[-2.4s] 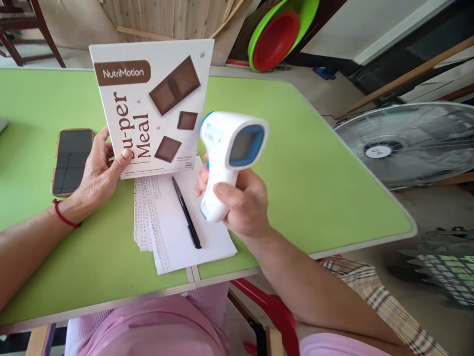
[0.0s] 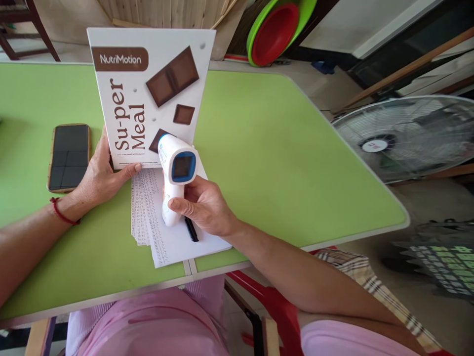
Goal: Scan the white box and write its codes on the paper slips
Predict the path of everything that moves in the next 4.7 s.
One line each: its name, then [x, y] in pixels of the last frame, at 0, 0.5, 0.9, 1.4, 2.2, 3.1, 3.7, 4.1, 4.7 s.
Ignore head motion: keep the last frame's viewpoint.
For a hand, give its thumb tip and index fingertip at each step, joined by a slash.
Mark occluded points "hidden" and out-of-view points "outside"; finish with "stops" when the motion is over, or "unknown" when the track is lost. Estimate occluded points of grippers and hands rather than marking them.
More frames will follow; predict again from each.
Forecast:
white NutriMotion Super Meal box: [151, 101] [152, 104] [152, 105] [154, 102] [154, 104] [155, 104] [155, 106] [155, 106] [160, 106]
white and blue handheld infrared thermometer scanner: [175, 175] [174, 177] [175, 177] [176, 176] [175, 178] [176, 179] [177, 179] [177, 179] [215, 148]
left hand: [148, 168]/[136, 138] [148, 169]/[133, 132] [147, 168]/[131, 137] [149, 169]/[132, 133] [148, 171]/[129, 129] [148, 172]/[128, 129] [150, 173]/[127, 126] [150, 174]/[127, 128] [146, 170]/[106, 108]
right hand: [164, 208]/[167, 191] [165, 202]/[168, 193] [164, 202]/[167, 193] [164, 204]/[168, 193] [163, 207]/[167, 191] [165, 205]/[169, 193] [167, 205]/[170, 193] [166, 207]/[170, 193] [201, 179]/[201, 161]

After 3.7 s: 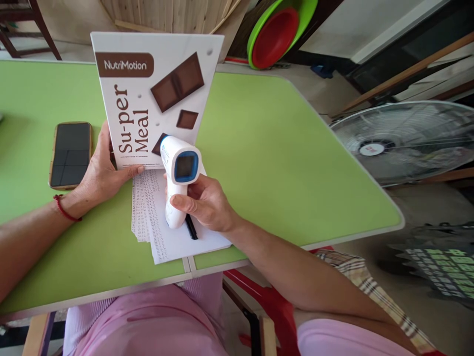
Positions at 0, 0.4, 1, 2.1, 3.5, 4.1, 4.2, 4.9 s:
white and blue handheld infrared thermometer scanner: [178, 176] [177, 176] [216, 146] [213, 167] stops
black pen: [188, 221] [188, 221] [188, 221] [191, 201] [203, 193] stops
left hand: [151, 170]/[129, 124] [151, 172]/[128, 126] [147, 168]/[108, 105] [154, 192]/[116, 114] stops
right hand: [167, 201]/[170, 190] [167, 203]/[170, 190] [201, 176]/[201, 159] [187, 191]/[171, 180] [167, 194]/[173, 198] stops

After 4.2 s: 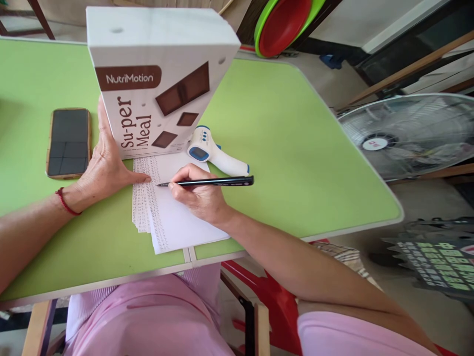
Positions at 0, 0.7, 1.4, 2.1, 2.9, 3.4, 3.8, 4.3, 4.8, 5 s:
black pen: [206, 182] [208, 183] [213, 179] [219, 179] [184, 184] stops
left hand: [154, 186]/[113, 99] [154, 186]/[113, 100] [155, 185]/[114, 100] [157, 184]/[117, 99] outside/[187, 299] outside/[183, 290] [200, 316]/[195, 272] [197, 299]/[206, 273] [195, 289]/[203, 273] [193, 300]/[220, 265]
right hand: [168, 185]/[174, 189] [171, 184]/[177, 188] [173, 182]/[180, 186] [177, 176]/[181, 178] [186, 279]/[172, 263] [178, 270]/[164, 272] [175, 248]/[158, 248] [167, 246]/[151, 239] [170, 242]/[149, 232] [187, 284]/[157, 234]

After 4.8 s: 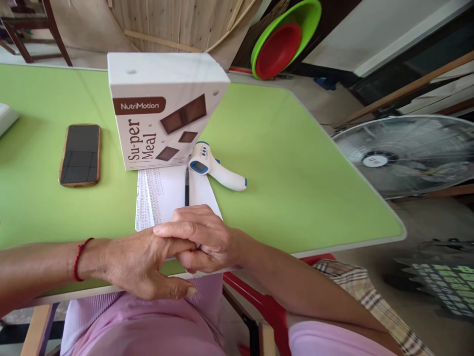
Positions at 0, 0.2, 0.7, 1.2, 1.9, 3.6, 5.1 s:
white NutriMotion Super Meal box: [162, 116] [162, 116] [162, 116] [162, 116] [162, 116] [157, 107] [163, 110]
white and blue handheld infrared thermometer scanner: [216, 169] [216, 169] [216, 169] [216, 169] [216, 169] [220, 140] [180, 180]
left hand: [196, 294]/[204, 280] [194, 305]/[220, 271] [185, 344]/[241, 275] [192, 313]/[236, 256] [186, 285]/[233, 259] [142, 143]/[128, 126] [151, 155]/[142, 134]
right hand: [173, 247]/[154, 236] [188, 287]/[161, 238] [182, 277]/[186, 258] [187, 274]/[181, 250] [189, 256]/[196, 253] [205, 158]/[213, 145] [171, 193]/[174, 192]

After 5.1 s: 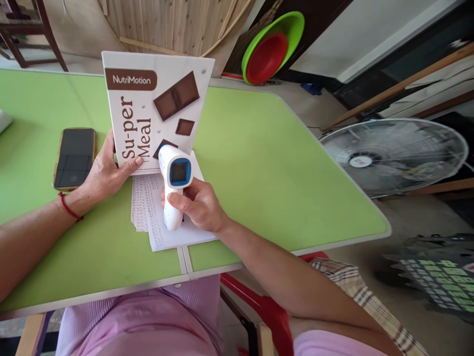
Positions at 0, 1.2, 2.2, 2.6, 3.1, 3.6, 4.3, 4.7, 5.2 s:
white and blue handheld infrared thermometer scanner: [174, 183] [209, 165] stops
black pen: [184, 218] [180, 184] [202, 192] [199, 192] [202, 190] [200, 190] [203, 190] stops
left hand: [146, 159]/[137, 138] [143, 164]/[109, 114] [173, 261]/[185, 233] stops
right hand: [165, 196]/[169, 195] [180, 191]/[170, 178] [168, 191]/[171, 193] [166, 191]/[169, 193] [169, 189]/[171, 193] [168, 190]/[171, 193] [170, 189]/[174, 193] stops

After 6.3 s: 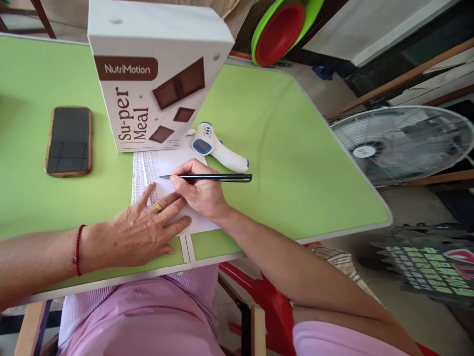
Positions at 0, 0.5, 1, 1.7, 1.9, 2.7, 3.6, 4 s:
white and blue handheld infrared thermometer scanner: [218, 148] [218, 148] [218, 148] [218, 148] [215, 146] [201, 166] stops
black pen: [206, 177] [208, 178] [202, 191] [176, 194] stops
left hand: [173, 247]/[188, 221] [172, 248]/[187, 222] [172, 247]/[187, 221] [132, 130]/[89, 75] unknown
right hand: [172, 176]/[174, 179] [172, 177]/[175, 180] [182, 174]/[170, 172] [210, 158]/[214, 137] [208, 163]/[211, 152] [177, 180]/[182, 178] [176, 175]/[179, 176] [171, 174]/[175, 174]

